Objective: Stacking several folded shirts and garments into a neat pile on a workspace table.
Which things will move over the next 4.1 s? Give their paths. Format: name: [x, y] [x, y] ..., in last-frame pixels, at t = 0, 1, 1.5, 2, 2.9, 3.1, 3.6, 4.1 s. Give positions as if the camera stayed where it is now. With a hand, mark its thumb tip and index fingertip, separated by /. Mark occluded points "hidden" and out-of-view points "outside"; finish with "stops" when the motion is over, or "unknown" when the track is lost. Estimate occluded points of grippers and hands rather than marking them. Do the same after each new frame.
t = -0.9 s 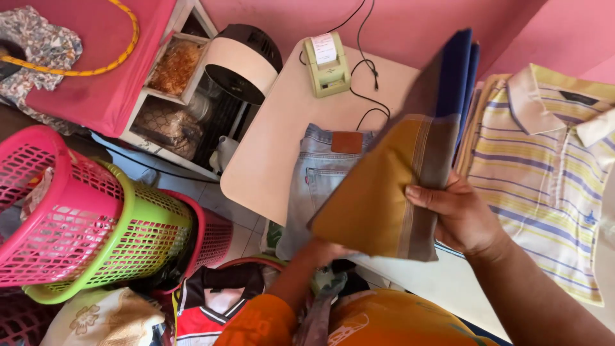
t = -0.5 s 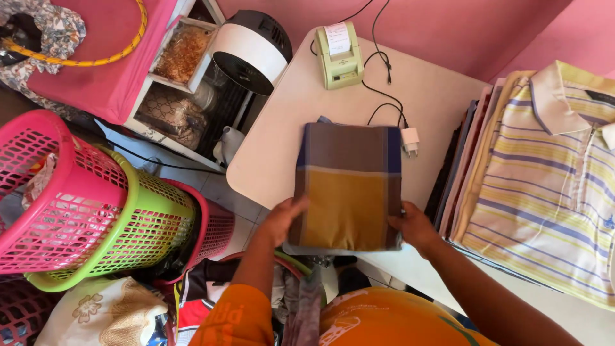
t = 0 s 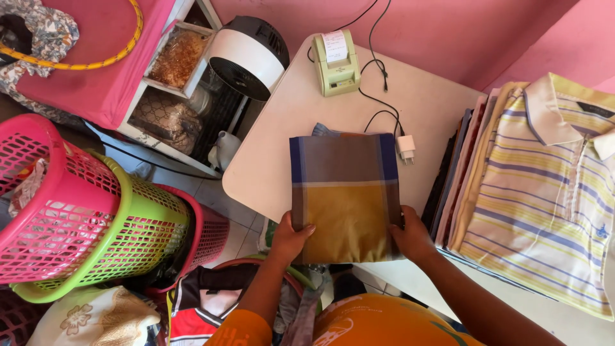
folded mustard, brown and navy plaid cloth: [345, 197] [342, 195] [343, 196] [345, 197] [353, 188] stops
left hand: [315, 224]/[302, 213] [303, 213]/[288, 203] [304, 217]/[285, 207] [322, 214]/[300, 200] [311, 225]/[290, 218] [311, 231]/[291, 215] [310, 239]/[291, 222] [347, 239]/[353, 210]
right hand: [391, 225]/[397, 209] [384, 215]/[400, 192] [382, 228]/[403, 200] [386, 228]/[407, 201] [395, 253]/[403, 246] [393, 251]/[406, 246] [397, 255]/[407, 243] [396, 266]/[401, 231]

